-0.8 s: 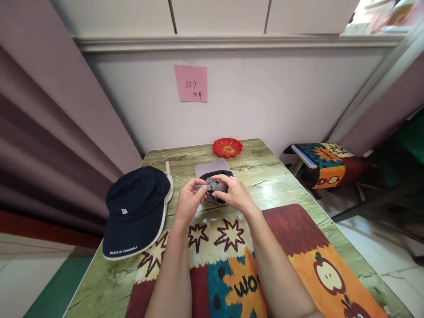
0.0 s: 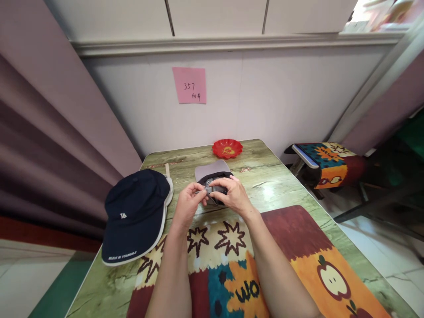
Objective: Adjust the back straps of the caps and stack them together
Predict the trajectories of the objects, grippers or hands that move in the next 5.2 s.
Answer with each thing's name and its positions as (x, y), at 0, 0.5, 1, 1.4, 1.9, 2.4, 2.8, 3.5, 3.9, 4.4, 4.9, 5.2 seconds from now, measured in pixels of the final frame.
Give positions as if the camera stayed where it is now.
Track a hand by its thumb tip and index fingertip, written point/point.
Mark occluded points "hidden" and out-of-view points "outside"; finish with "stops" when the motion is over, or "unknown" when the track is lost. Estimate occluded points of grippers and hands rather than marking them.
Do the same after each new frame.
left hand: (209, 191)/(204, 192) (208, 191)/(203, 193) (208, 192)/(202, 193) (199, 182)/(203, 186) (213, 191)/(210, 189) (216, 192)/(211, 192) (213, 190)/(210, 190) (213, 192)/(209, 191) stops
right hand: (211, 194)/(209, 188) (212, 194)/(208, 189) (211, 194)/(205, 185) (213, 187)/(210, 191) (214, 187)/(213, 187) (210, 185)/(216, 188) (216, 179)/(217, 177) (214, 182)/(215, 186) (218, 186)/(217, 189) (217, 188)/(216, 189) (216, 190)/(216, 192) (215, 189)/(215, 192)

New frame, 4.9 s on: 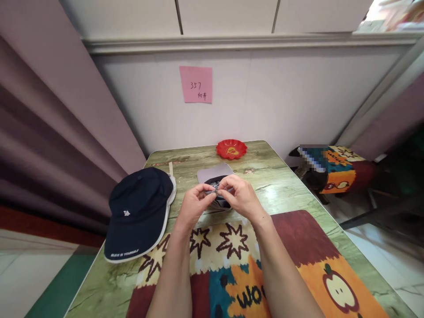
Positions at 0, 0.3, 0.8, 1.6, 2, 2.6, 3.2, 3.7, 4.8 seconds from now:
left hand: (219, 194)/(216, 192) (219, 195)/(215, 192) (219, 196)/(215, 195) (213, 191)/(212, 192) (215, 189)/(213, 192) (216, 189)/(213, 196) (205, 189)/(203, 192) (211, 188)/(209, 182) (214, 189)/(208, 188)
right hand: (221, 191)/(220, 193) (220, 190)/(220, 193) (217, 191)/(217, 195) (215, 196)/(211, 191) (215, 196)/(212, 190) (216, 194)/(214, 186) (217, 192)/(216, 186) (214, 194)/(211, 188) (215, 194)/(212, 186)

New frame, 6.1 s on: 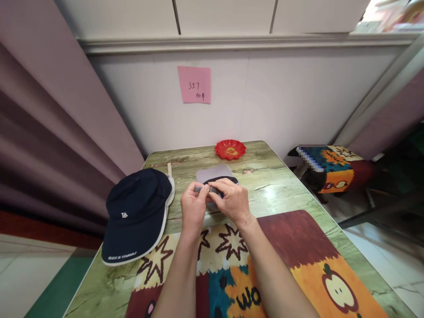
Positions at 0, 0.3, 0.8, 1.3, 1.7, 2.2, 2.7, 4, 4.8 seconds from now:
gray baseball cap: (215, 183) (215, 182) (215, 183) (214, 186) (214, 187) (213, 188) (212, 192) (213, 192) (212, 198)
left hand: (211, 185)/(205, 191) (209, 184)/(205, 190) (211, 185)/(206, 189) (211, 189)/(204, 195) (210, 192)/(205, 198) (209, 192)/(202, 198) (205, 194)/(206, 193) (202, 199)/(207, 195) (191, 209)/(201, 192)
right hand: (211, 191)/(208, 185) (212, 190)/(209, 183) (212, 190)/(209, 184) (208, 197)/(208, 191) (208, 198)/(209, 192) (207, 199)/(207, 193) (220, 196)/(218, 200) (225, 193)/(225, 199) (241, 200)/(223, 188)

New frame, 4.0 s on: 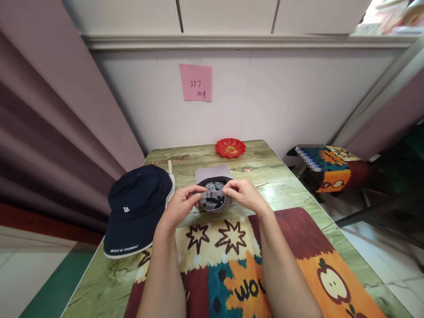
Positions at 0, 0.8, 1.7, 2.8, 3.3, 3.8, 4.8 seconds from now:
gray baseball cap: (213, 188) (212, 194) (223, 186) (216, 193) (215, 192) (215, 183) (263, 152)
left hand: (202, 195)/(207, 191) (191, 205)/(201, 189) (190, 177)/(197, 178) (199, 190)/(192, 186) (204, 196)/(200, 197) (209, 196)/(205, 199) (211, 197)/(210, 200)
right hand: (224, 189)/(225, 195) (240, 197)/(222, 186) (242, 166)/(235, 168) (241, 182)/(241, 179) (229, 189)/(238, 206) (229, 183)/(235, 187) (286, 143)/(288, 141)

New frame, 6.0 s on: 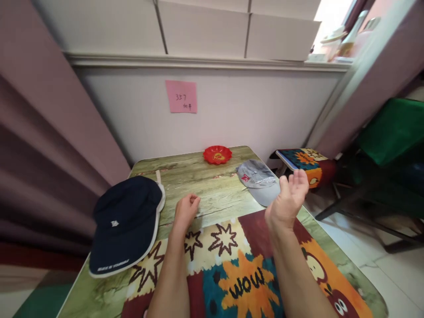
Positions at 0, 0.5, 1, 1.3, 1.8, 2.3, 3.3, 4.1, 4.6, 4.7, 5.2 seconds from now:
navy baseball cap: (126, 222) (126, 222) (121, 223) (120, 204) (203, 192) (215, 198) (208, 202) (205, 195) stops
left hand: (198, 199)/(198, 201) (148, 195)/(140, 192) (130, 209)/(132, 212) (117, 200)/(116, 202) (192, 187)/(195, 187) (180, 183)/(194, 183) (180, 181)/(190, 176) (189, 194)/(189, 189) (188, 195)/(195, 194) (195, 197)/(197, 194) (195, 200)/(195, 195)
right hand: (284, 180)/(298, 172) (225, 170)/(224, 169) (226, 171)/(224, 172) (215, 175)/(214, 176) (213, 176)/(212, 172) (232, 172)/(229, 170) (229, 171)/(221, 173) (228, 181)/(222, 181) (209, 197)/(218, 200) (212, 194)/(219, 199) (225, 170)/(221, 174)

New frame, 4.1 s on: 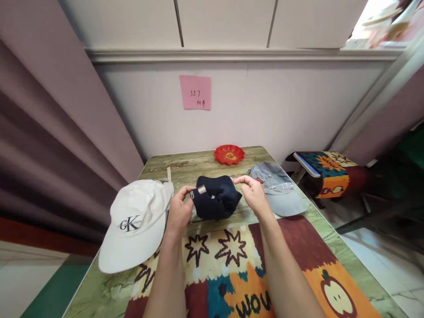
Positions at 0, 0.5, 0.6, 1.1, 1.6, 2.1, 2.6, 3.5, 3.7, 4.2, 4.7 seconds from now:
left hand: (199, 195)/(199, 190) (198, 197)/(204, 196) (205, 200)/(207, 197) (205, 203)/(205, 197) (212, 194)/(210, 190) (216, 191)/(211, 192) (206, 188)/(202, 190) (209, 189)/(205, 192) (212, 191)/(208, 190) (205, 193)/(201, 192) (208, 193)/(204, 192)
right hand: (240, 184)/(234, 184) (219, 200)/(229, 204) (223, 197)/(230, 203) (239, 174)/(234, 177) (214, 193)/(213, 194) (214, 189)/(214, 191) (225, 181)/(224, 186) (216, 190)/(216, 195) (216, 190)/(215, 196) (220, 193)/(218, 195) (218, 196)/(215, 195)

